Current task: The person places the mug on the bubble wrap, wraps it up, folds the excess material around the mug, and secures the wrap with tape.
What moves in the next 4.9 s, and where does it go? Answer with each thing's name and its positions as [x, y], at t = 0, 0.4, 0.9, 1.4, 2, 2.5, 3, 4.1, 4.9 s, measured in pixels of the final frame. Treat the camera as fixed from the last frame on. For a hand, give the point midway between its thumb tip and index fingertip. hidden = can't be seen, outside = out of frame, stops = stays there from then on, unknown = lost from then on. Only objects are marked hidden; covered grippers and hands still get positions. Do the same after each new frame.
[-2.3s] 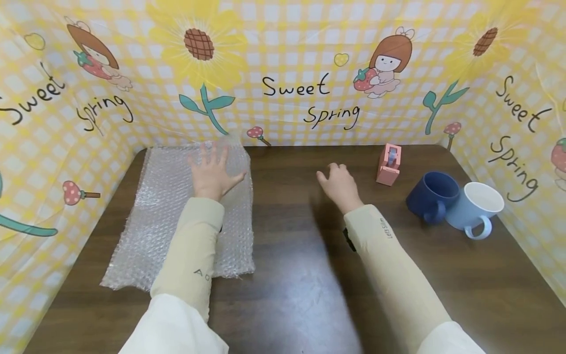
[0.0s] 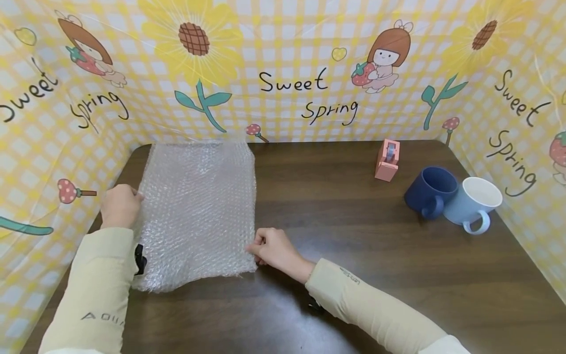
clear bubble wrap sheet: [194, 211] [201, 211] [201, 212] [204, 211] [205, 212] [208, 209] [227, 207] [269, 209] [271, 211]
clear bubble wrap sheet: hidden hidden hidden [201, 216] [201, 216] [197, 211] [193, 204] stops
left hand: [134, 197] [135, 197] [135, 199] [140, 196] [141, 198] [141, 199] [161, 202] [211, 230] [212, 219]
right hand: [243, 249] [252, 248] [257, 243] [254, 234] [256, 225] [265, 220] [288, 210] [323, 196] [333, 206]

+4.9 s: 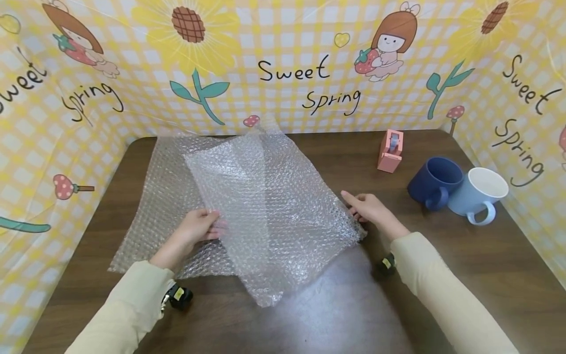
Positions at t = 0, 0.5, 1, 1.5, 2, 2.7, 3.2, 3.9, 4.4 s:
clear bubble wrap sheet: [272, 207] [271, 203] [273, 205] [274, 208] [276, 203] [291, 197] [295, 199] [295, 201] [291, 203]
left hand: [212, 215] [214, 213] [215, 215] [195, 194] [193, 193] [211, 227] [226, 238] [202, 200] [199, 199]
right hand: [335, 199] [344, 222] [321, 235] [322, 241] [326, 235] [351, 202] [355, 196] stops

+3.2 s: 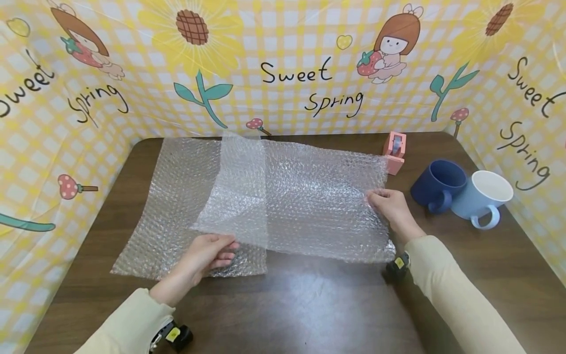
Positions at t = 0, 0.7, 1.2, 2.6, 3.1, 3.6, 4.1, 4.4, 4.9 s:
left hand: [227, 239] [204, 200] [201, 199] [203, 193] [211, 201] [218, 204] stops
right hand: [357, 198] [355, 198] [354, 198] [357, 216] [363, 200] [367, 201] [369, 200] [381, 192] [446, 186]

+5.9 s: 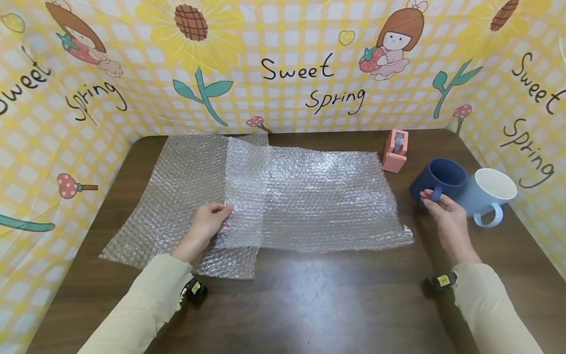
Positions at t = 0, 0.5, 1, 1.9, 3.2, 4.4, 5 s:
dark blue mug: [438, 182] [435, 181] [437, 175] [363, 163] [307, 179] stops
right hand: [411, 195] [404, 192] [400, 185] [326, 183] [272, 198] unknown

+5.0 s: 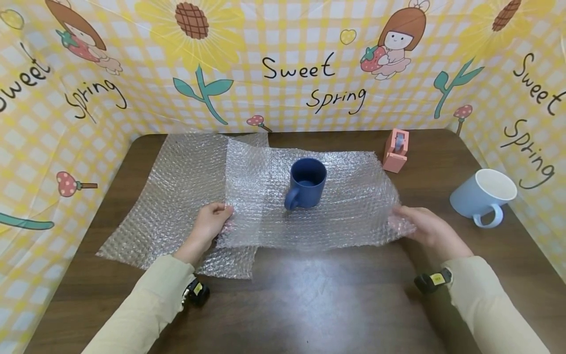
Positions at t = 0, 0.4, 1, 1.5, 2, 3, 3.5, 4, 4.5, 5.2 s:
clear bubble wrap sheet: [309, 199] [302, 200] [284, 196] [284, 196] [284, 194] [281, 195] [280, 195] [282, 194] [286, 193] [296, 193]
left hand: [223, 208] [222, 208] [223, 208] [223, 209] [223, 208] [225, 196] [224, 182] [236, 165] [260, 162] [286, 173]
right hand: [380, 210] [372, 184] [335, 163] [318, 161] [305, 167] [305, 181] stops

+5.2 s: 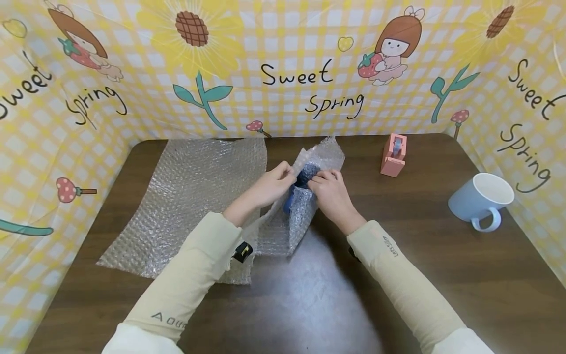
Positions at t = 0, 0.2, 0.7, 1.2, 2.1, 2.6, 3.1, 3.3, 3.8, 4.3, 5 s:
clear bubble wrap sheet: [295, 197] [296, 197] [297, 196] [302, 195] [303, 193] [305, 193] stops
right hand: [305, 186] [305, 187] [306, 187] [306, 188] [314, 182] [330, 171] [329, 168] [329, 164] [323, 157] [321, 156] [316, 161]

